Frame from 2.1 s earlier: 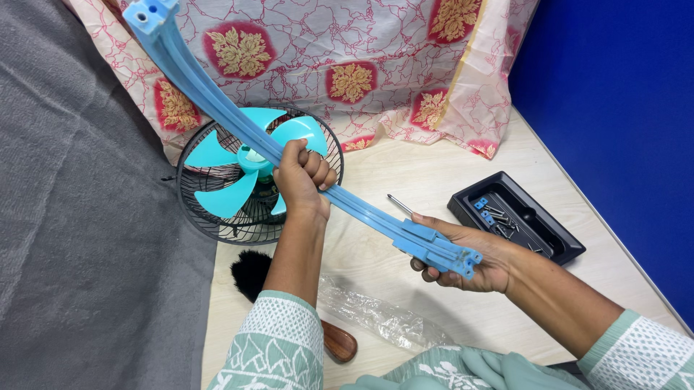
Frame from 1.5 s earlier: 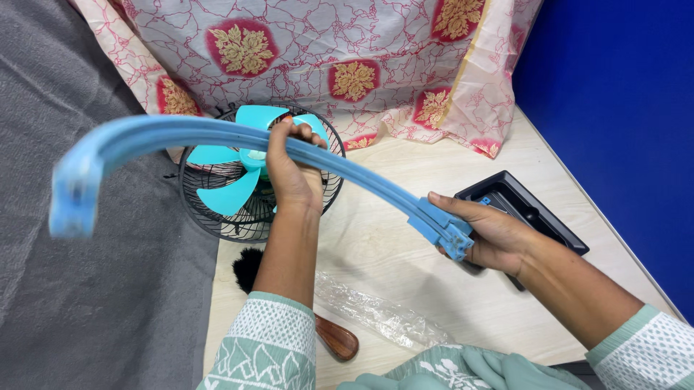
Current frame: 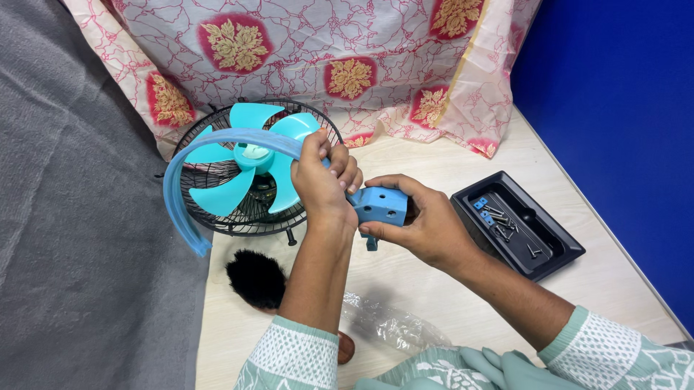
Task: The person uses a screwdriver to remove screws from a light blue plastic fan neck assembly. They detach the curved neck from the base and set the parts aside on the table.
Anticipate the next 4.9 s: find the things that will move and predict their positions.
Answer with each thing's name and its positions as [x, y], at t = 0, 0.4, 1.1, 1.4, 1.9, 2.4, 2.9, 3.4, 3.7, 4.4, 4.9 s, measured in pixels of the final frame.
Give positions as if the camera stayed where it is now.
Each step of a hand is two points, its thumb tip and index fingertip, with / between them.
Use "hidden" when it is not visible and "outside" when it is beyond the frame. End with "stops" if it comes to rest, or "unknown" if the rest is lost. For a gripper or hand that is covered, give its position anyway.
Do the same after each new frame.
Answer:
light blue curved fan neck with bracket: [247, 135] [254, 132] [344, 57] [371, 81] [424, 95] [427, 90] [424, 90] [421, 97] [424, 96] [428, 105] [418, 107]
left hand: [320, 129]/[322, 152] [326, 130]/[327, 153] [434, 145]/[410, 172] [437, 158]/[435, 182] [429, 236]/[415, 186] [429, 237]/[417, 190] [436, 248]/[422, 181] [431, 258]/[411, 204] [435, 257]/[415, 205] [428, 254]/[424, 209] [445, 254]/[426, 212]
right hand: [363, 233]/[369, 188] [366, 238]/[372, 193] [428, 232]/[409, 214] [431, 245]/[416, 222] [437, 214]/[420, 200] [462, 232]/[424, 193] [453, 232]/[422, 196] [456, 244]/[408, 206] [455, 244]/[409, 201] [432, 200]/[419, 204] [433, 198]/[427, 207]

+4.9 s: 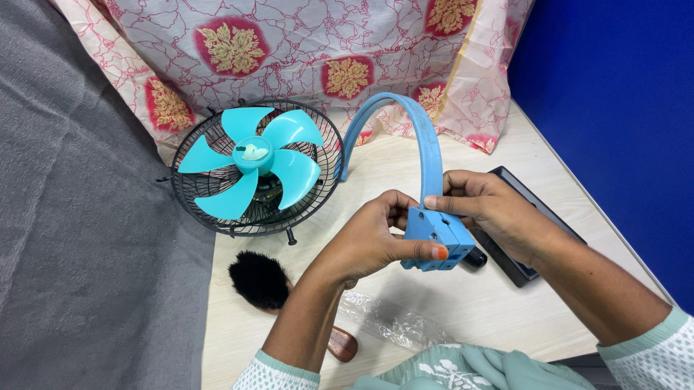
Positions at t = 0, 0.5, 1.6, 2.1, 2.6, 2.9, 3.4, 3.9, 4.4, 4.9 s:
light blue curved fan neck with bracket: [412, 107] [412, 111] [411, 118] [412, 129] [429, 123] [434, 125] [439, 127] [452, 123] [433, 67] [461, 40]
left hand: [442, 257]/[422, 213] [438, 261]/[420, 218] [437, 255]/[427, 225] [432, 227]/[433, 248] [422, 211]/[406, 250] [415, 211]/[398, 248] [405, 215]/[388, 234] [451, 264]/[409, 212] [369, 181]/[354, 156] [333, 184]/[353, 171]
right hand: [429, 199]/[424, 208] [428, 206]/[420, 202] [445, 196]/[426, 205] [442, 144]/[447, 186] [423, 149]/[441, 186] [426, 151]/[441, 186] [431, 155]/[441, 188] [465, 135]/[463, 168] [401, 145]/[382, 142] [381, 220]/[367, 215]

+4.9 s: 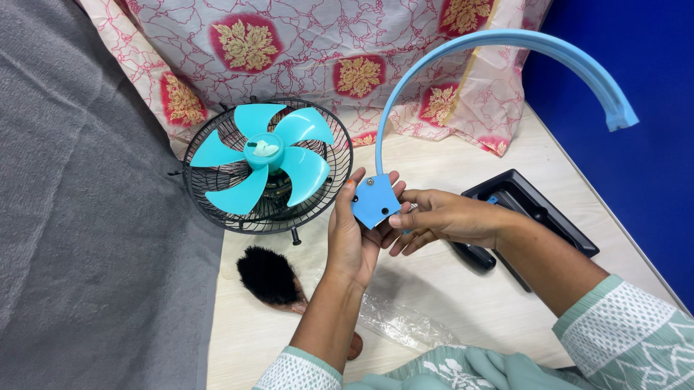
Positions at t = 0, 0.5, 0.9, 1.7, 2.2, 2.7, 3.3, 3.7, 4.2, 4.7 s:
light blue curved fan neck with bracket: [477, 39] [523, 60] [484, 49] [533, 90] [541, 98] [539, 122] [513, 187] [527, 247] stops
left hand: [346, 181]/[365, 169] [351, 181]/[389, 175] [381, 189]/[392, 199] [439, 225]/[403, 211] [438, 227]/[411, 207] [421, 236]/[401, 233] [384, 239]/[377, 231] [384, 233]/[367, 208] [388, 231]/[362, 214] [389, 236]/[360, 217]
right hand: [393, 217]/[378, 213] [397, 168]/[389, 155] [400, 177]/[399, 167] [427, 137]/[435, 145] [419, 137]/[439, 153] [408, 154]/[420, 173] [400, 227]/[387, 197] [391, 230]/[400, 218] stops

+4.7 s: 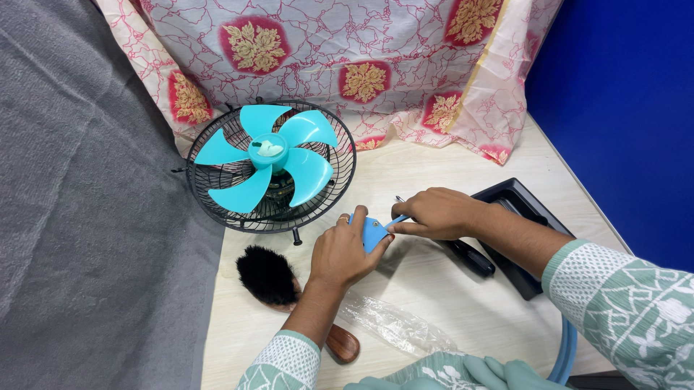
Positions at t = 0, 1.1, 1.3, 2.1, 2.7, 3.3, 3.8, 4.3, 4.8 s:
light blue curved fan neck with bracket: [531, 252] [535, 254] [535, 255] [522, 237] [528, 230] stops
left hand: [391, 238]/[362, 218] [393, 234]/[353, 203] [393, 235]/[355, 209] [389, 234]/[355, 210] [399, 230]/[364, 195] [398, 238]/[364, 196] [399, 236]/[364, 199] [398, 239]/[361, 203] [396, 239]/[360, 206]
right hand: [392, 232]/[403, 220] [395, 228]/[406, 221] [394, 229]/[406, 221] [391, 229]/[409, 221] [403, 220]/[418, 209] [402, 224]/[416, 210] [403, 223]/[421, 211] [399, 225]/[415, 211] [400, 226]/[412, 209]

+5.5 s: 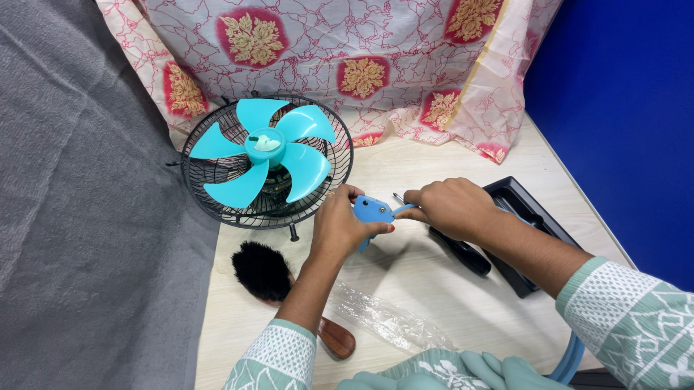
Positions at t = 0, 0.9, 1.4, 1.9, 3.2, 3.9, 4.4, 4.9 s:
light blue curved fan neck with bracket: [525, 223] [531, 239] [529, 240] [526, 252] [500, 152] [470, 107] [461, 114] [451, 117]
left hand: [393, 233]/[358, 197] [399, 221]/[382, 206] [397, 227]/[386, 207] [392, 232]/[380, 215] [371, 204]/[355, 202] [400, 214]/[394, 226] [421, 238]/[412, 232] [429, 267]/[409, 256]
right hand: [399, 221]/[414, 207] [401, 218]/[412, 207] [408, 204]/[427, 219] [396, 205]/[422, 220] [412, 213]/[417, 209] [403, 182]/[402, 185] [404, 187]/[409, 196] [405, 194]/[408, 203]

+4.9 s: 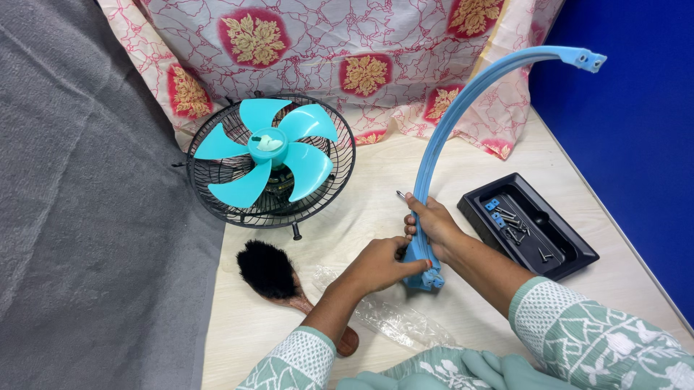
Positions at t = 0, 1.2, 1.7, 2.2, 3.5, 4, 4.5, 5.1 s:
light blue curved fan neck with bracket: [450, 117] [414, 116] [378, 117] [366, 101] [371, 109] [334, 161] [347, 149] [345, 155]
left hand: [430, 268]/[410, 257] [424, 271]/[405, 261] [403, 244]/[399, 243] [391, 205]/[396, 203] [395, 224]/[393, 218] [366, 189]/[373, 200] [363, 193]/[373, 207] [363, 197]/[357, 216]
right hand: [405, 194]/[409, 203] [396, 186]/[397, 204] [395, 230]/[399, 228] [400, 218]/[398, 208] [405, 232]/[404, 221] [400, 246]/[402, 241] [399, 235]/[403, 237] [396, 237]/[397, 234]

